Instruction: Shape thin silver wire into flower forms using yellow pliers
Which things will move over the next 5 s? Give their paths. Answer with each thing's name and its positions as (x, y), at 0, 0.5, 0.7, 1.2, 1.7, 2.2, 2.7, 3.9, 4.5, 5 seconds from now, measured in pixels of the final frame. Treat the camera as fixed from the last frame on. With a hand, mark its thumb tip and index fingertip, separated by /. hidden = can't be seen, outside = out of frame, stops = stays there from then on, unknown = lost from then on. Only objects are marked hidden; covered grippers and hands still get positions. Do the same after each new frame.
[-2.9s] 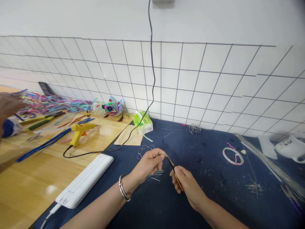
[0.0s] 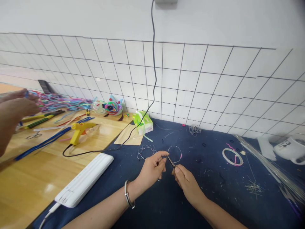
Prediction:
silver wire ring with pink mark: (174, 154) (174, 154) (174, 154) (175, 156) (176, 156) (176, 155) (170, 159) stops
left hand: (167, 159)/(169, 155) (167, 159)/(169, 155) (167, 159)/(169, 155) (165, 159)/(168, 152) (166, 159)/(168, 155) (166, 158)/(166, 157) (168, 158)/(169, 163) (167, 158)/(167, 163) stops
right hand: (177, 168)/(174, 176) (177, 169)/(175, 177) (177, 168)/(175, 177) (176, 170)/(172, 176) (176, 170)/(173, 175) (178, 170)/(174, 170) (178, 170)/(175, 170) (177, 171)/(175, 173) (178, 171)/(175, 171) (177, 170)/(174, 174)

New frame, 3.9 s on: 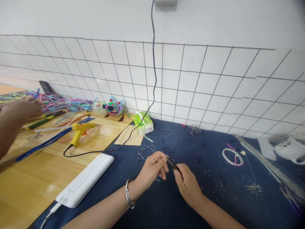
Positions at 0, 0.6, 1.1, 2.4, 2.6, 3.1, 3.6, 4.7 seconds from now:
silver wire ring with pink mark: (170, 160) (170, 159) (169, 161) (173, 155) stops
left hand: (167, 158)/(167, 163) (167, 158)/(167, 162) (164, 161)/(166, 162) (165, 161)/(169, 154) stops

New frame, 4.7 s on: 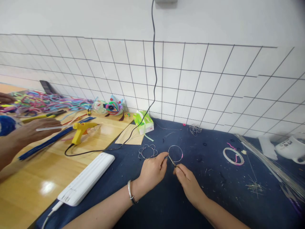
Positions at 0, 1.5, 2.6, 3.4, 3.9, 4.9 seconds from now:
yellow-handled pliers: (174, 166) (175, 171) (175, 187) stops
silver wire ring with pink mark: (175, 154) (167, 154) (172, 167) (172, 167) (171, 171) (167, 171)
left hand: (165, 160)/(168, 154) (162, 153)/(166, 151) (166, 160)/(167, 159) (163, 156)/(159, 156) (162, 154)/(159, 156) (163, 157)/(161, 159)
right hand: (178, 168)/(175, 176) (177, 175)/(176, 171) (179, 167)/(175, 164) (179, 168)/(176, 160) (177, 171)/(176, 160) (174, 176)/(172, 165)

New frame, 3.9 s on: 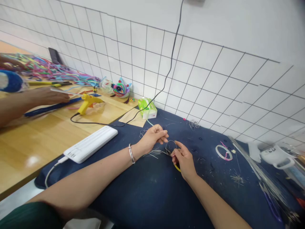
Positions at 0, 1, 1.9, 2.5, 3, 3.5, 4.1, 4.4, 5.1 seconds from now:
silver wire ring with pink mark: (171, 148) (168, 148) (166, 148) (162, 150) (161, 154) (164, 158) (161, 153) stops
left hand: (167, 132)/(163, 133) (168, 133)/(165, 136) (166, 132)/(165, 135) (165, 132)/(165, 135) (166, 134)/(166, 137) (169, 139)/(168, 141) (163, 133)/(163, 136) (165, 135)/(165, 138) (164, 135)/(164, 140)
right hand: (176, 150)/(176, 142) (172, 154)/(172, 145) (171, 156)/(171, 145) (168, 159)/(165, 149) (168, 158)/(166, 148) (167, 159)/(168, 146) (168, 157)/(168, 148) (167, 159)/(169, 149) (162, 164)/(162, 154)

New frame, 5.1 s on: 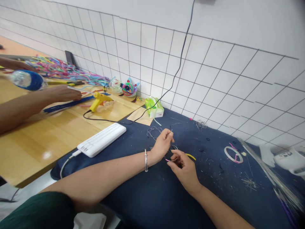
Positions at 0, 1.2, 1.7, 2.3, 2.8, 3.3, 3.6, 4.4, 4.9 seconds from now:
silver wire ring with pink mark: (171, 153) (170, 153) (170, 155) (172, 159) (176, 155) (177, 156) (177, 157) (183, 152) (180, 150)
left hand: (173, 133)/(173, 138) (173, 133)/(173, 138) (177, 138)/(176, 142) (176, 137)/(175, 142) (179, 139)/(179, 138) (181, 146)/(182, 146) (180, 150)/(181, 151) (181, 149)/(181, 150) (179, 145)/(179, 147)
right hand: (171, 163)/(171, 153) (173, 161)/(170, 161) (179, 156)/(178, 151) (180, 154)/(177, 155) (184, 150)/(181, 154) (185, 150)/(182, 152) (184, 151)/(181, 151) (192, 149)/(189, 145) (187, 151)/(185, 147)

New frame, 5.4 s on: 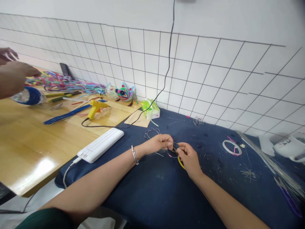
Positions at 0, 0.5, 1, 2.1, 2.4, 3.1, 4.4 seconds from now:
yellow-handled pliers: (179, 158) (179, 158) (179, 158) (179, 158) (179, 158) (186, 153) (193, 151)
silver wire ring with pink mark: (173, 150) (172, 153) (171, 157) (177, 157) (174, 152) (170, 144) (175, 162)
left hand: (173, 144)/(174, 146) (174, 147)/(174, 149) (174, 153)/(175, 155) (179, 152)/(179, 154) (176, 148)/(176, 150) (171, 139)/(171, 141) (180, 155)/(181, 158)
right hand: (180, 149)/(178, 146) (183, 147)/(181, 142) (185, 151)/(179, 147) (183, 146)/(182, 148) (183, 147)/(181, 143) (187, 155)/(187, 154) (190, 153)/(189, 156)

